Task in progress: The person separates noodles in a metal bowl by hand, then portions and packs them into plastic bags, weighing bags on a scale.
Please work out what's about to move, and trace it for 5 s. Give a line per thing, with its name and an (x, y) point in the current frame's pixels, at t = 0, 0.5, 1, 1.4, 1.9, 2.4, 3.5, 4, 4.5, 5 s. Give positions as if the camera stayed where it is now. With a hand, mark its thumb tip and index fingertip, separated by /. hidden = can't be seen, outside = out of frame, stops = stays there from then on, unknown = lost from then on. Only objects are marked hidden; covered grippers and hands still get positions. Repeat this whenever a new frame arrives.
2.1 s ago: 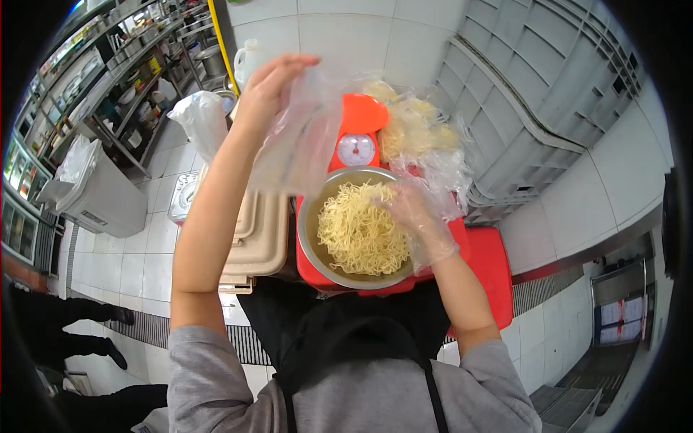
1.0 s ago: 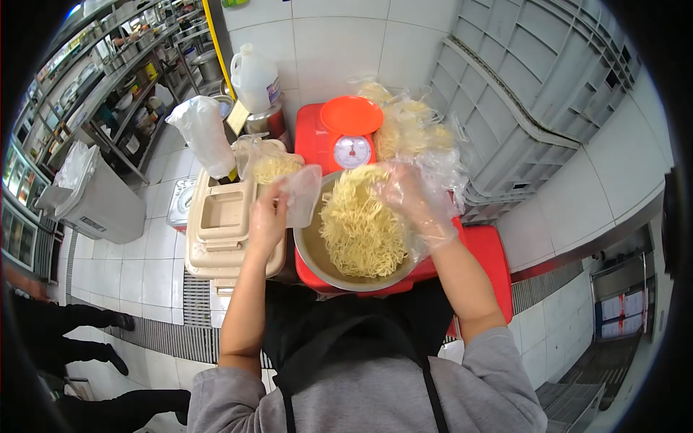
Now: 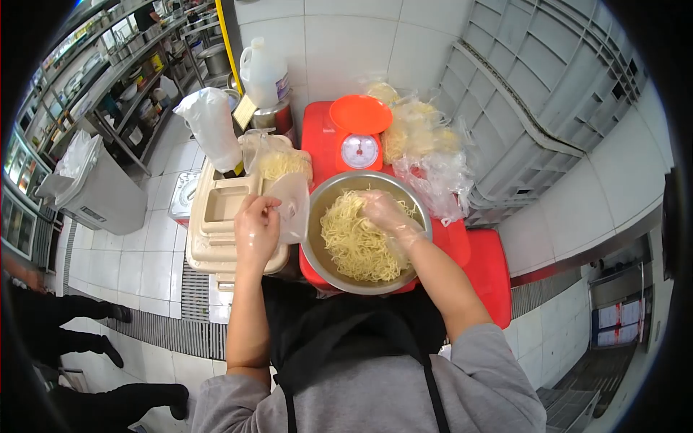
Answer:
clear plastic bag: (289, 207) (296, 208) (302, 209) (325, 198) (302, 200) (322, 195) (338, 184) (337, 184) stops
bunch of yellow noodles: (363, 235) (370, 236) (373, 235) (376, 234) (373, 230) (369, 234) (378, 235) stops
left hand: (270, 209)/(276, 204) (277, 212)/(281, 208) (285, 214)/(289, 210) (311, 206)/(318, 190) (291, 210)/(293, 191) (307, 204)/(314, 184) (346, 224)/(350, 214) (356, 225)/(357, 216) (375, 213)/(372, 196) (384, 216)/(377, 210)
right hand: (361, 210)/(354, 197) (398, 208)/(384, 197) (402, 203)/(396, 201) (395, 212)/(387, 199) (385, 189)/(383, 182) (402, 224)/(406, 217) (413, 235)/(407, 229) (391, 222)/(393, 221) (407, 192)/(406, 191) (389, 215)/(385, 207)

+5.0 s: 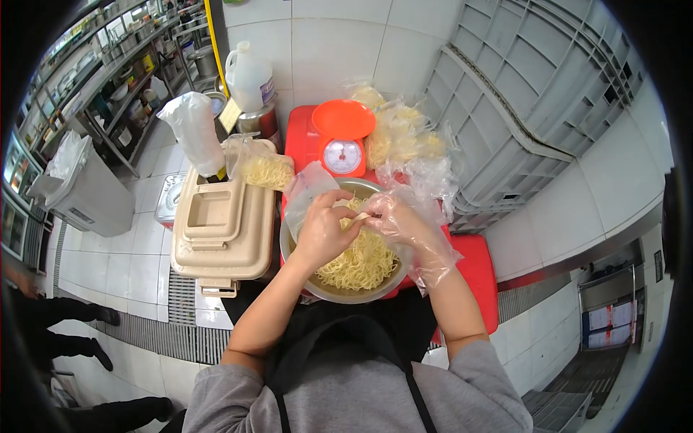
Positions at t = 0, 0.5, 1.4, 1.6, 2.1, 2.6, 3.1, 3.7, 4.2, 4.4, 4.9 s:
clear plastic bag: (311, 187) (320, 189) (319, 199) (321, 199) (320, 199) (321, 198) (326, 196) (331, 192) (322, 199) (322, 201) (327, 194)
left hand: (361, 224)/(354, 218) (328, 228)/(322, 225) (357, 255)/(352, 251) (352, 256)/(346, 253) (345, 254)/(340, 251) (324, 237)/(319, 237) (316, 232)/(311, 226) (323, 226)/(317, 222) (301, 217)/(294, 229) (292, 215)/(284, 222) (348, 246)/(345, 231)
right hand: (367, 222)/(363, 214) (363, 244)/(365, 238) (364, 254)/(360, 241) (362, 254)/(361, 246) (376, 241)/(372, 239) (378, 249)/(380, 238) (386, 226)/(382, 218) (334, 241)/(333, 215) (347, 242)/(346, 232) (390, 222)/(390, 210) (381, 238)/(375, 229)

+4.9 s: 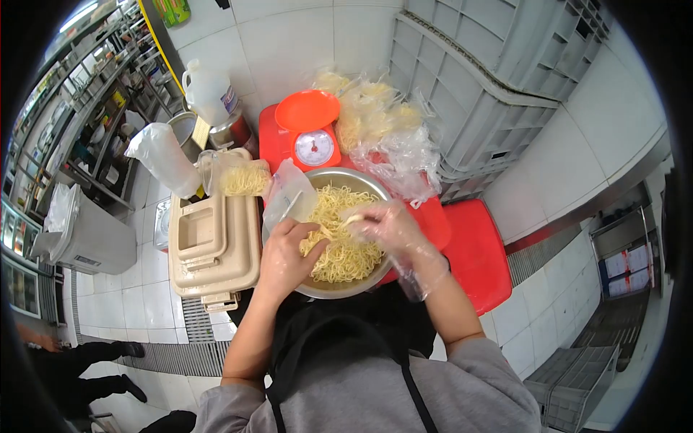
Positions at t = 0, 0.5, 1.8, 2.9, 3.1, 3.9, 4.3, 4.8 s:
clear plastic bag: (289, 194) (286, 198) (285, 197) (286, 197) (286, 200) (284, 192) (283, 197) (252, 184)
bunch of yellow noodles: (342, 233) (338, 235) (333, 235) (339, 234) (338, 234) (337, 234) (329, 237) (314, 219)
left hand: (321, 242)/(315, 227) (292, 247)/(287, 238) (320, 231)/(323, 236) (325, 245)/(321, 237) (358, 234)/(355, 227) (315, 231)/(312, 222) (285, 234)/(282, 226) (238, 209)/(236, 186)
right hand: (353, 227)/(346, 219) (398, 161)/(396, 156) (343, 223)/(343, 228) (366, 211)/(363, 210) (366, 218)/(363, 216) (386, 163)/(384, 153) (348, 230)/(336, 211) (364, 144)/(348, 126)

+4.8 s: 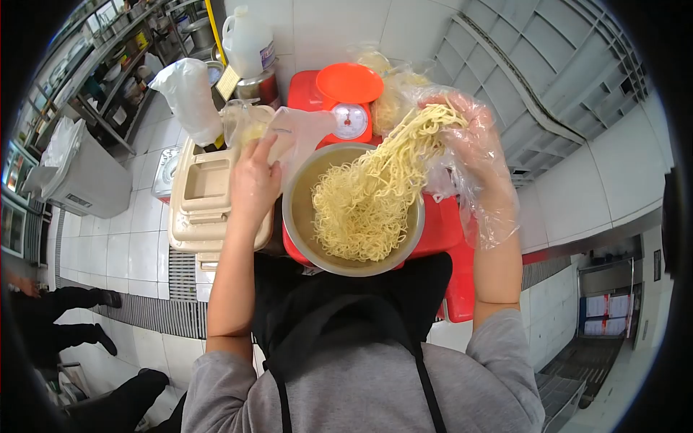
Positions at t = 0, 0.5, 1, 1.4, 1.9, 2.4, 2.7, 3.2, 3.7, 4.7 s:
clear plastic bag: (295, 141) (285, 163) (278, 165) (276, 166) (291, 168) (294, 169) (295, 169) (295, 172) (295, 173) (281, 174)
bunch of yellow noodles: (374, 189) (351, 208) (357, 205) (356, 210) stops
left hand: (272, 164)/(276, 139) (263, 180)/(263, 155) (257, 185)/(256, 160) (255, 185)/(254, 160) (271, 185)/(270, 161) (277, 187)/(274, 163) (279, 189)/(277, 165) (279, 192)/(276, 168) (279, 193)/(277, 169) (263, 190)/(259, 166)
right hand: (436, 128)/(423, 107) (361, 214)/(353, 197) (378, 152)/(370, 140) (386, 172)/(389, 164) (380, 190)/(379, 178) (378, 200)/(387, 170) (383, 215)/(388, 201) (374, 201)/(377, 195) (382, 189)/(378, 175) (389, 188)/(385, 179)

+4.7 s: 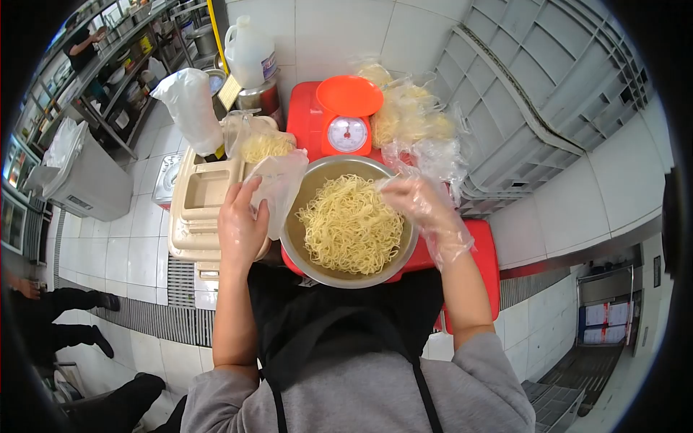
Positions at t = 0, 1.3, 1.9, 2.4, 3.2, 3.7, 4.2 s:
bunch of yellow noodles: (350, 224) (354, 219) (349, 226) (352, 224) (347, 225) (365, 179) (402, 80)
right hand: (386, 203)/(383, 193) (381, 161)/(381, 160) (382, 217)/(375, 206) (387, 176)/(385, 174) (355, 223)/(348, 191) (390, 138)/(387, 100) outside

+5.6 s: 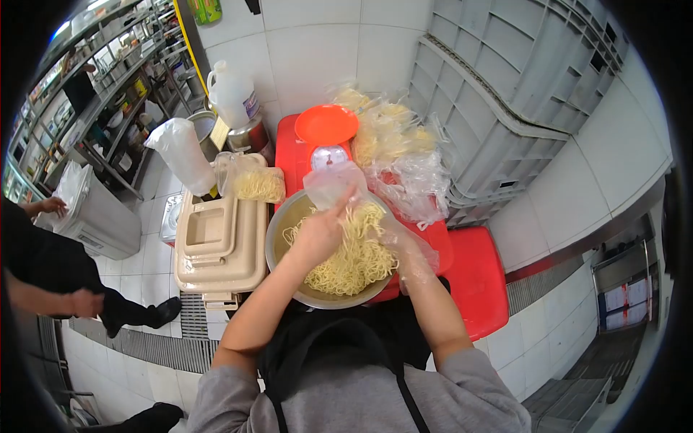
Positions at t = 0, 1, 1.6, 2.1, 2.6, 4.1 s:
clear plastic bag: (335, 186) (323, 232) (327, 233) (308, 265) (316, 232) (315, 235)
bunch of yellow noodles: (351, 247) (339, 248) (333, 240) (314, 261) (318, 236) (325, 236)
left hand: (332, 229)/(349, 200) (313, 249)/(303, 221) (309, 253)/(309, 206) (300, 234)/(295, 224) (283, 235)/(293, 229) (301, 247)/(299, 234)
right hand: (358, 219)/(355, 206) (334, 243)/(335, 206) (331, 225)/(327, 216) (315, 268)/(303, 259) (328, 250)/(332, 217) (340, 234)/(333, 214)

